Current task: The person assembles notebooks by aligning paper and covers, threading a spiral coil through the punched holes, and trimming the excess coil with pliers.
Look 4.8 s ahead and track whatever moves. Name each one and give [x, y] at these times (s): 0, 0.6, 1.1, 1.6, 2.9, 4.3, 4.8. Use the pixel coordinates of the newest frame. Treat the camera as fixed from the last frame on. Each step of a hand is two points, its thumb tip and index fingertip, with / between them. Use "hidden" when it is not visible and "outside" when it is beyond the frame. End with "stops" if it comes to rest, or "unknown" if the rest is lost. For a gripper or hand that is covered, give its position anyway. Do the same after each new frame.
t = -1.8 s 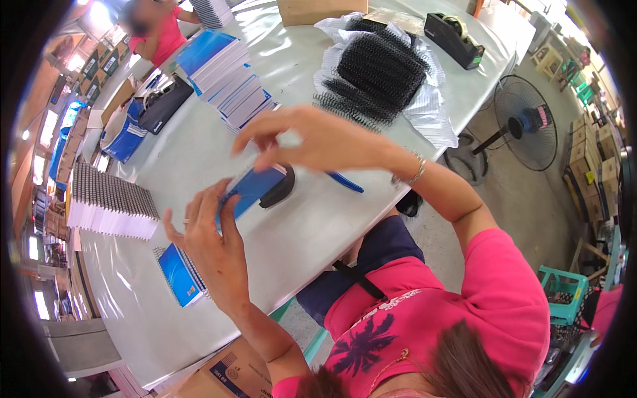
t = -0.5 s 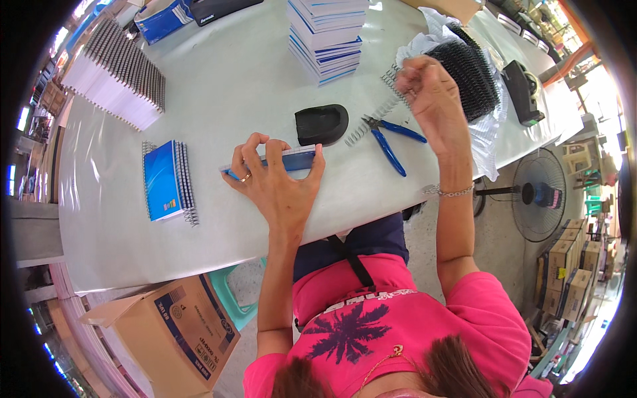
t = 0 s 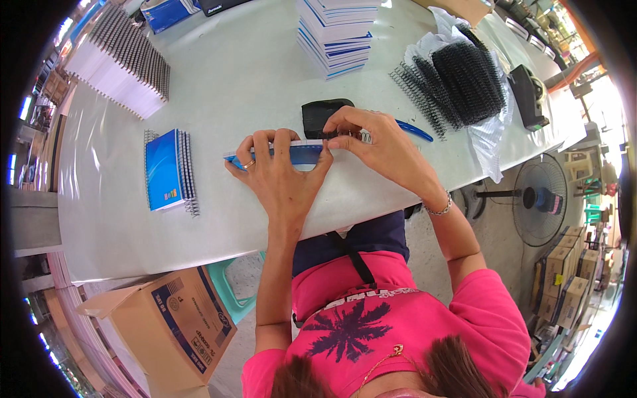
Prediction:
blue notebook: [276, 155] [278, 155] [277, 154] [269, 160] [281, 164] [288, 163] [287, 164]
black spiral coil: [362, 136] [364, 139] [348, 138] [332, 146] [355, 168] [352, 171] [351, 164]
black rubber pad: [324, 116] [324, 116] [324, 116] [322, 117] [329, 148] [324, 139] [321, 142]
left hand: [318, 151]/[294, 141] [320, 148]/[293, 142] [311, 150]/[284, 135] [295, 158]/[253, 149] [298, 163]/[251, 142] [304, 166]/[259, 144] [302, 167]/[260, 145]
right hand: [333, 144]/[332, 129] [333, 144]/[330, 136] [321, 138]/[322, 135] [314, 130]/[327, 102] [329, 170]/[309, 136] [321, 157]/[305, 128] [334, 159]/[305, 131]

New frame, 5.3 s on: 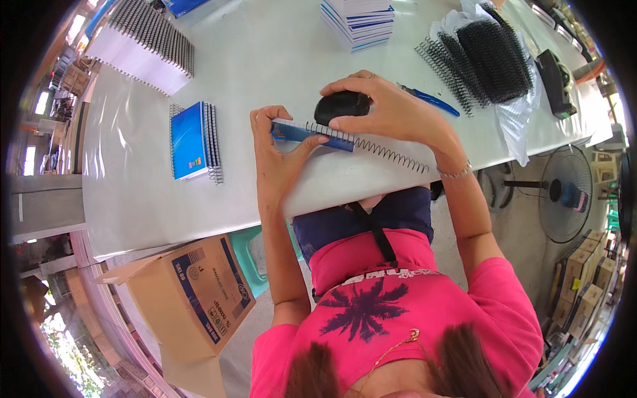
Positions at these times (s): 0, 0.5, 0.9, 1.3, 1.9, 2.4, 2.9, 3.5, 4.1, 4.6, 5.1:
blue notebook: [313, 135] [317, 140] [316, 142] [319, 142] [320, 143] [323, 142] [319, 141] [320, 139] [320, 140] [324, 125] [332, 132]
black spiral coil: [368, 146] [371, 143] [361, 150] [365, 141] [363, 142] [359, 137] [349, 136] [341, 132] [339, 136] [332, 110] [331, 108]
black rubber pad: [341, 107] [334, 111] [337, 121] [335, 117] [326, 112] [331, 126] [311, 114] [310, 117] [306, 124] [353, 95] [353, 95]
left hand: [323, 137]/[286, 118] [325, 143]/[290, 119] [328, 144]/[283, 108] [325, 142]/[279, 107] [329, 145]/[285, 111] [324, 141]/[284, 109] [317, 140]/[279, 106] [319, 139]/[277, 100] [314, 139]/[271, 101] [305, 129]/[286, 113] [301, 127]/[295, 122]
right hand: [340, 133]/[330, 97] [339, 126]/[318, 103] [334, 127]/[319, 107] [329, 127]/[319, 99] [323, 97]/[303, 103] [325, 101]/[307, 109] [310, 111]/[285, 100] [291, 113]/[301, 102] [275, 92]/[286, 121] [370, 76]/[372, 58] [412, 119]/[422, 90]

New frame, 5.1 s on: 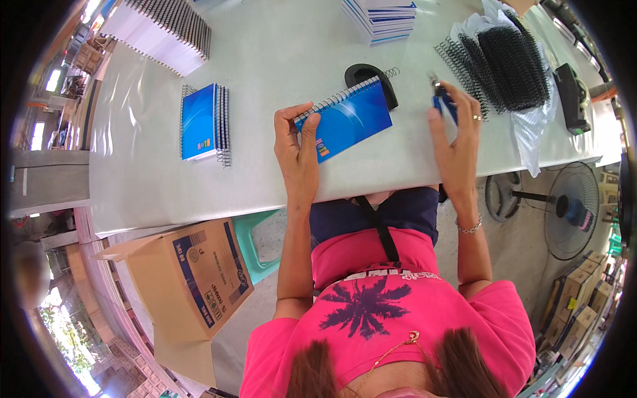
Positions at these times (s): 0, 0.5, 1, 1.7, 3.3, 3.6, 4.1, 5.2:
blue notebook: [345, 119] [348, 125] [356, 125] [356, 124] [179, 100] [199, 124] [210, 131] [198, 123]
black spiral coil: [346, 95] [349, 101] [353, 107] [351, 107] [176, 78] [203, 123] [218, 132] [213, 124]
blue-handled pliers: [443, 99] [359, 142] [338, 160] [341, 161] [439, 99] [439, 97] stops
left hand: [315, 112]/[308, 106] [318, 121]/[313, 118] [318, 134]/[317, 121] [317, 141]/[315, 130] [139, 80]/[150, 71] [209, 72]/[214, 80] [225, 80]/[226, 81] [234, 125]/[178, 100]
right hand: [428, 114]/[440, 85] [349, 155]/[357, 115] [337, 174]/[338, 139] [341, 174]/[341, 140] [431, 98]/[435, 79] [434, 99]/[437, 80] stops

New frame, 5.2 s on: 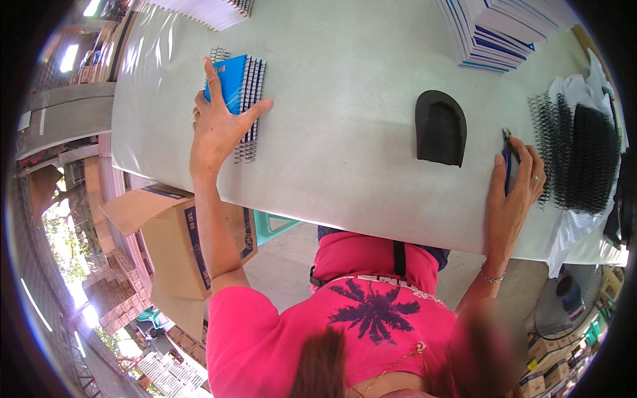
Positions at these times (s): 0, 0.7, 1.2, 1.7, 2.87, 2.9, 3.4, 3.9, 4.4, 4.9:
blue-handled pliers: [510, 159] [501, 155] [505, 163] [509, 161] [515, 139] [515, 139] [514, 139] [514, 144] [511, 154] [502, 155]
left hand: [268, 102]/[205, 63] [259, 97]/[195, 54] [347, 227]/[370, 224] [371, 235]/[378, 231] [307, 271]/[310, 259] [303, 268]/[307, 255] [349, 249]/[356, 225] [434, 239]/[448, 231] [396, 209]/[399, 198] [308, 255]/[311, 254]
right hand: [501, 159]/[514, 140] [493, 155]/[509, 135] [497, 160]/[516, 139] [499, 156]/[517, 137] [497, 144]/[514, 120] [498, 144]/[514, 120] [498, 145]/[514, 122] [497, 151]/[513, 129] [499, 159]/[517, 140] [492, 157]/[510, 137]

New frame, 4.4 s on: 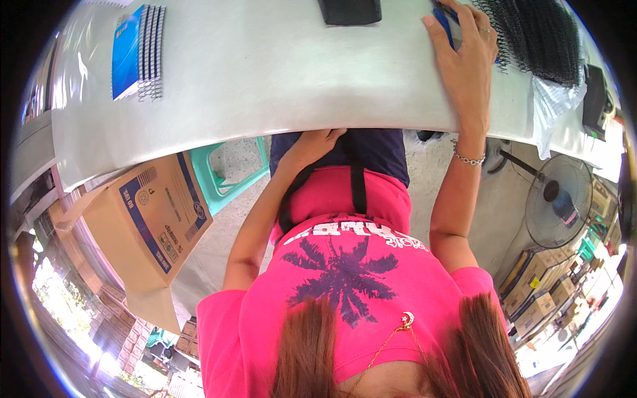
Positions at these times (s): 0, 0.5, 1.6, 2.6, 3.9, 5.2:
blue-handled pliers: [445, 22] [438, 24] [463, 15] [464, 24] stops
left hand: [340, 130]/[340, 118] [267, 212]/[271, 211] [260, 167]/[266, 165] [259, 156]/[266, 153] [239, 233]/[247, 231] outside
right hand: [430, 22]/[444, 1] [421, 25]/[435, 1] [468, 6]/outside unknown

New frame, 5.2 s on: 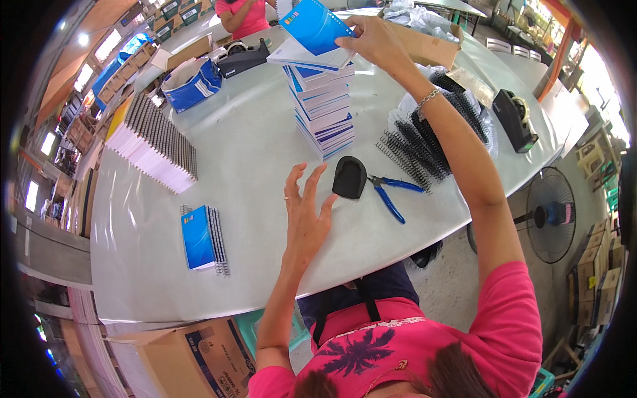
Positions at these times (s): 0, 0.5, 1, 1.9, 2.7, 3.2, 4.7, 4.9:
blue notebook: [316, 30] [283, 156] [330, 215] [321, 218] [312, 229] [305, 231] [306, 226] [306, 225]
black spiral coil: hidden hidden hidden hidden [463, 134] [475, 126] [358, 208] [361, 210]
left hand: [333, 198]/[324, 166] [294, 218]/[259, 201] [310, 226]/[306, 200] [316, 227]/[322, 197] [348, 225]/[324, 221] [344, 223]/[317, 223] [338, 221]/[319, 216] [338, 220]/[317, 214]
right hand: [335, 41]/[341, 30] [334, 157]/[321, 126] [352, 212]/[337, 186] [343, 225]/[339, 193] [465, 142]/[469, 136] [472, 129]/[471, 129] [349, 217]/[345, 210] [348, 216]/[345, 207]

